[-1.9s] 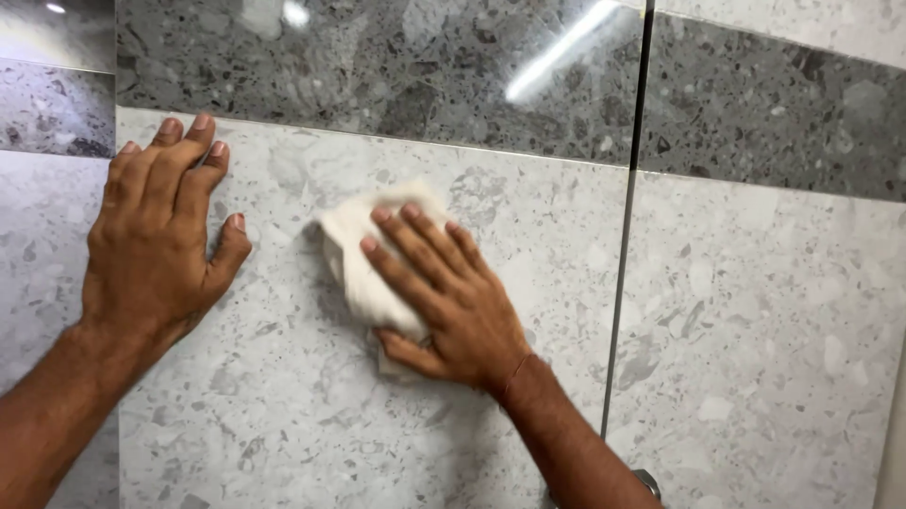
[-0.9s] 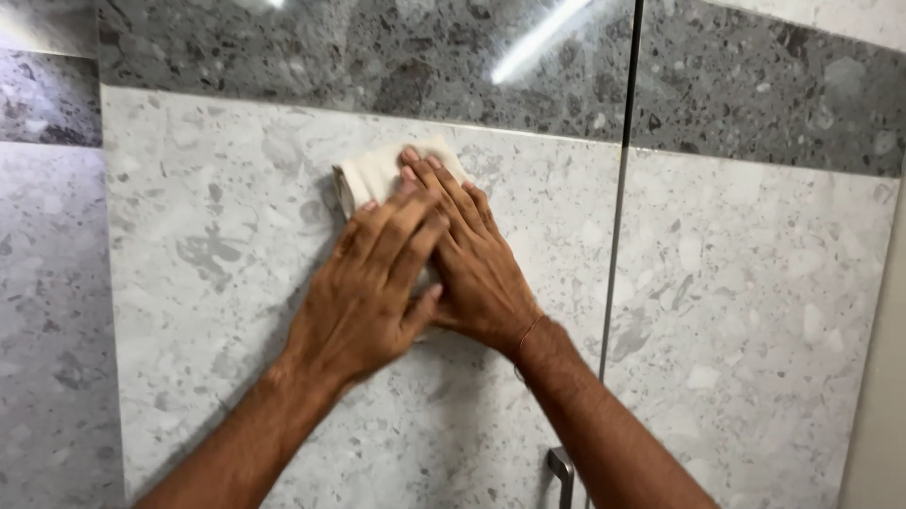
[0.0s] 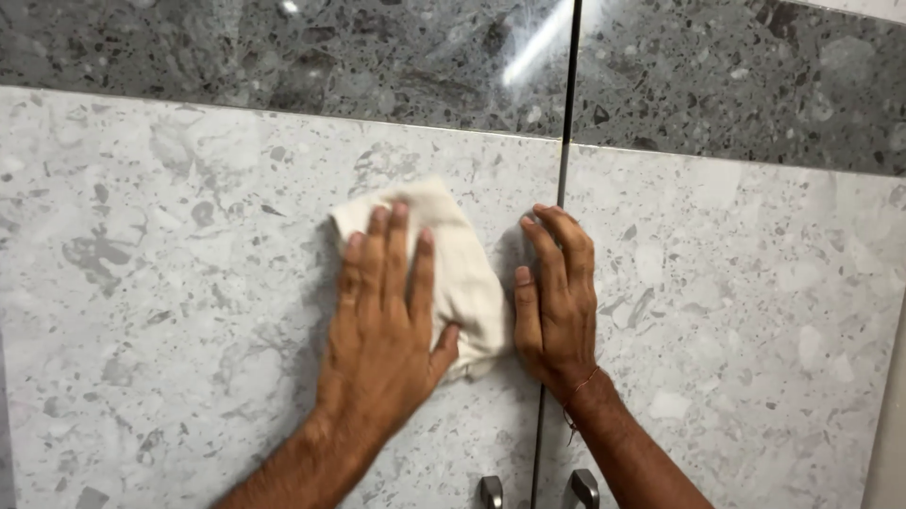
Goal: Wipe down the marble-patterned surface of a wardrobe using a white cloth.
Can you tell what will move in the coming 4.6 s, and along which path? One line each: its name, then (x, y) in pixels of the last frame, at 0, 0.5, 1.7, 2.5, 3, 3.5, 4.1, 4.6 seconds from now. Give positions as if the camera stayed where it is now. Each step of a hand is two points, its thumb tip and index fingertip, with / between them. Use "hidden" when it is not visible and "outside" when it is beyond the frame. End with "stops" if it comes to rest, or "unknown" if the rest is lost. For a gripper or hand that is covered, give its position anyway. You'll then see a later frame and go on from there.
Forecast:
white cloth: (429, 276) (451, 280) (550, 291) (592, 279) (649, 288) (670, 259) (726, 269) (737, 284)
left hand: (458, 313)/(411, 220) (483, 328)/(476, 235) (586, 364)/(575, 240) (636, 343)/(614, 221) (683, 347)/(663, 228) (716, 325)/(709, 223) (731, 316)/(738, 235) (716, 352)/(721, 250)
right hand: (522, 267)/(525, 220) (524, 290)/(528, 231) (624, 278)/(615, 239) (692, 277)/(691, 237) (724, 288)/(713, 247) (747, 298)/(746, 255) (742, 305)/(760, 249) (697, 308)/(757, 244)

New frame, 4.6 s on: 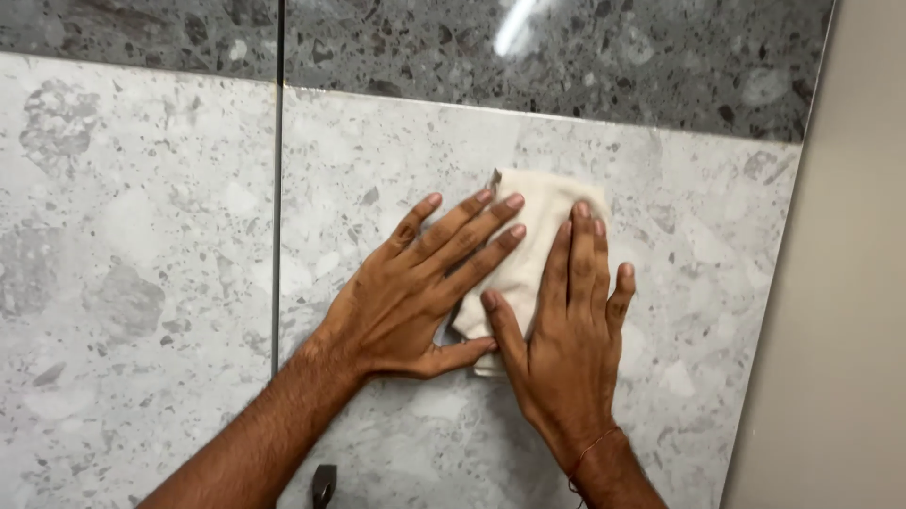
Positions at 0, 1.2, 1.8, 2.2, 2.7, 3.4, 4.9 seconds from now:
white cloth: (535, 266) (623, 263) (678, 273) (712, 270) (727, 293) (711, 336) (681, 398)
left hand: (502, 344)/(510, 223) (471, 280)/(468, 200) (521, 278)/(520, 221) (526, 283)/(527, 228) (530, 278)/(530, 225) (532, 274)/(534, 221) (512, 279)/(523, 247)
right hand: (493, 291)/(572, 219) (568, 284)/(656, 218) (630, 288)/(719, 225) (658, 288)/(753, 229) (678, 310)/(774, 247) (670, 444)/(746, 400) (631, 409)/(721, 367)

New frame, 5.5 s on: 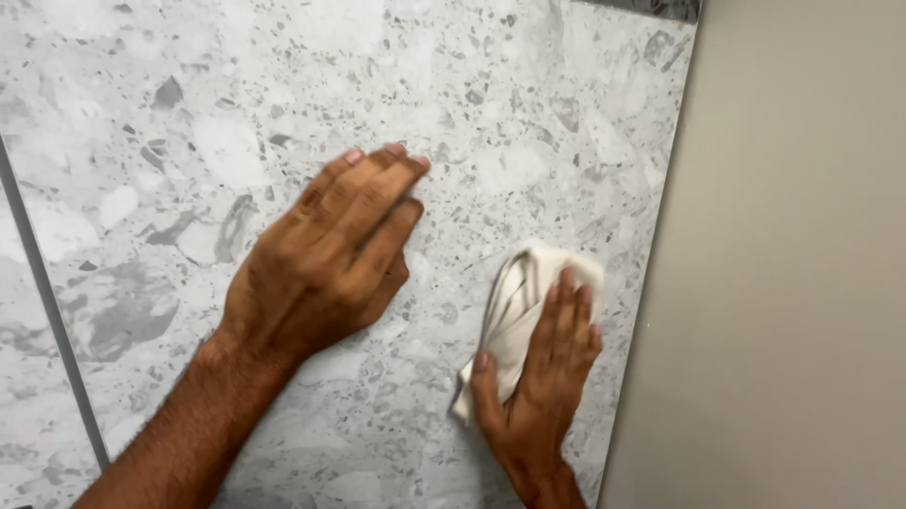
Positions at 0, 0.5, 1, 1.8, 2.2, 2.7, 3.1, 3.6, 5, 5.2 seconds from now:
white cloth: (529, 331) (483, 319) (443, 338) (381, 318) (331, 341) (298, 336) (253, 306) (131, 324) outside outside
left hand: (397, 230)/(411, 194) (393, 233)/(408, 200) (293, 334)/(307, 289) (249, 362)/(254, 325) (216, 353)/(180, 315) (148, 402)/(112, 348) (76, 401)/(10, 354) (11, 409)/outside outside outside
right hand: (478, 355)/(550, 291) (435, 344)/(507, 281) (389, 362)/(454, 291) (315, 360)/(382, 274) (270, 385)/(335, 290) (257, 385)/(296, 275) (198, 361)/(233, 242) (38, 401)/(84, 259) outside outside

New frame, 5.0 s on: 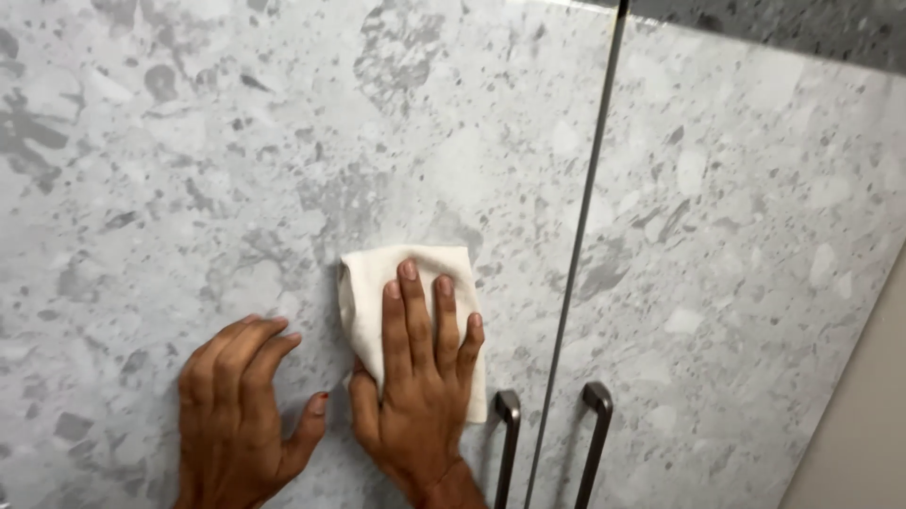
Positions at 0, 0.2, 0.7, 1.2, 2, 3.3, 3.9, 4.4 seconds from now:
white cloth: (411, 329) (428, 328) (348, 353) (332, 364) (220, 374) (89, 377) (154, 430) (208, 450)
left hand: (320, 385)/(289, 334) (323, 404)/(289, 337) (291, 419)/(258, 352) (215, 427)/(193, 366) (142, 458)/(151, 398) (116, 473)/(120, 450) (86, 481)/(88, 465) (110, 462)/(102, 451)
right hand: (380, 358)/(414, 282) (374, 360)/(414, 282) (306, 386)/(330, 304) (286, 404)/(308, 312) (189, 418)/(211, 328) (47, 414)/(62, 344) (108, 461)/(136, 405) (166, 465)/(199, 433)

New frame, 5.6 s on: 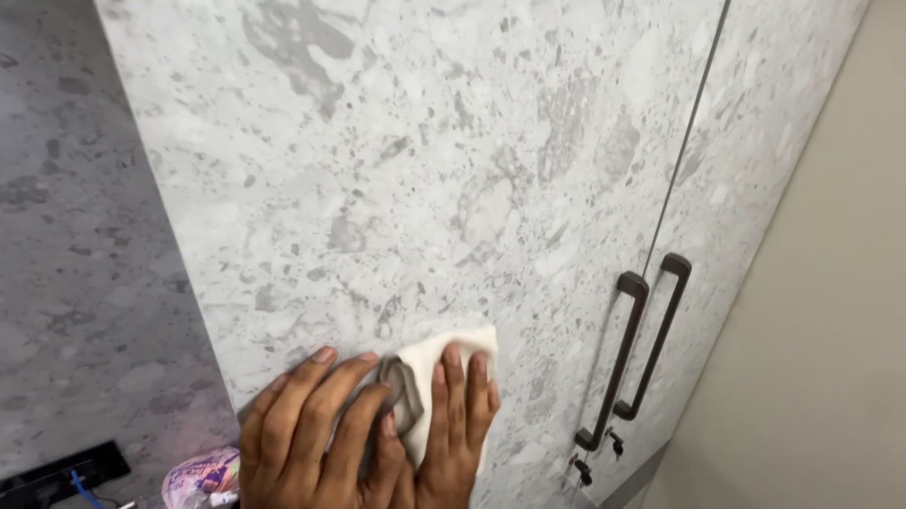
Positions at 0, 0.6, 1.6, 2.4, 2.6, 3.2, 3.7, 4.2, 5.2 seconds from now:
white cloth: (439, 396) (470, 387) (509, 367) (536, 349) (534, 357) (562, 333) (544, 337) (585, 271) (623, 295)
left hand: (385, 418)/(377, 392) (395, 413)/(388, 367) (402, 470)/(348, 404) (454, 502)/(443, 451) outside/(522, 480) unknown
right hand: (411, 411)/(467, 358) (443, 400)/(499, 351) (478, 386)/(518, 338) (516, 357)/(554, 318) (525, 361)/(556, 322) (608, 349)/(580, 302) (680, 383)/(644, 374) (672, 387)/(640, 392) (693, 356)/(698, 327)

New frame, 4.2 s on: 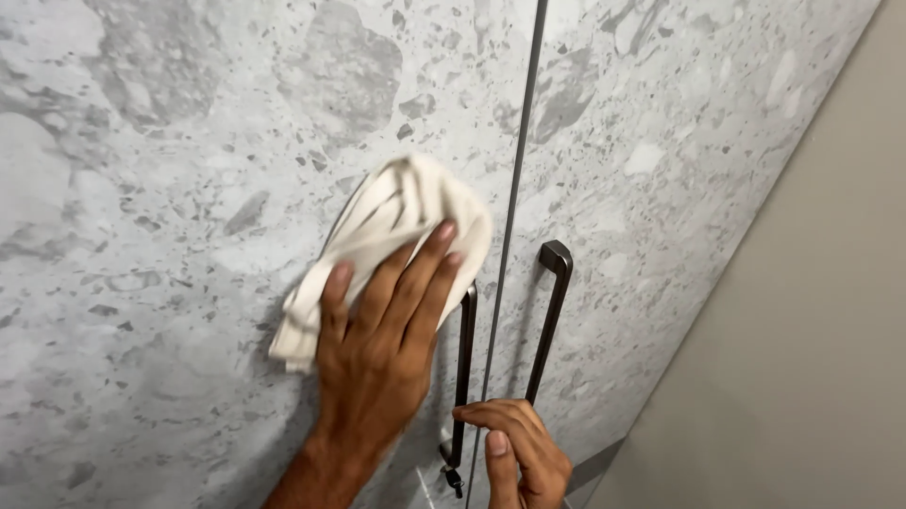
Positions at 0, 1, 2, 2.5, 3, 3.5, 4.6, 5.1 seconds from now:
white cloth: (389, 257) (448, 293) (524, 242) (559, 246) (554, 252) (612, 282) (634, 281) (627, 288)
left hand: (430, 301)/(445, 252) (480, 350)/(505, 323) (580, 273)/(589, 241) (600, 315)/(639, 245) (575, 325)/(578, 267) (578, 261)/(583, 250) (601, 260)/(590, 242) (612, 263)/(591, 249)
right hand: (497, 417)/(470, 415) (505, 388)/(524, 349) (576, 364)/(567, 352) (594, 328)/(613, 284) (546, 324)/(583, 258) (557, 321)/(581, 265) (577, 311)/(620, 258) (575, 304)/(621, 257)

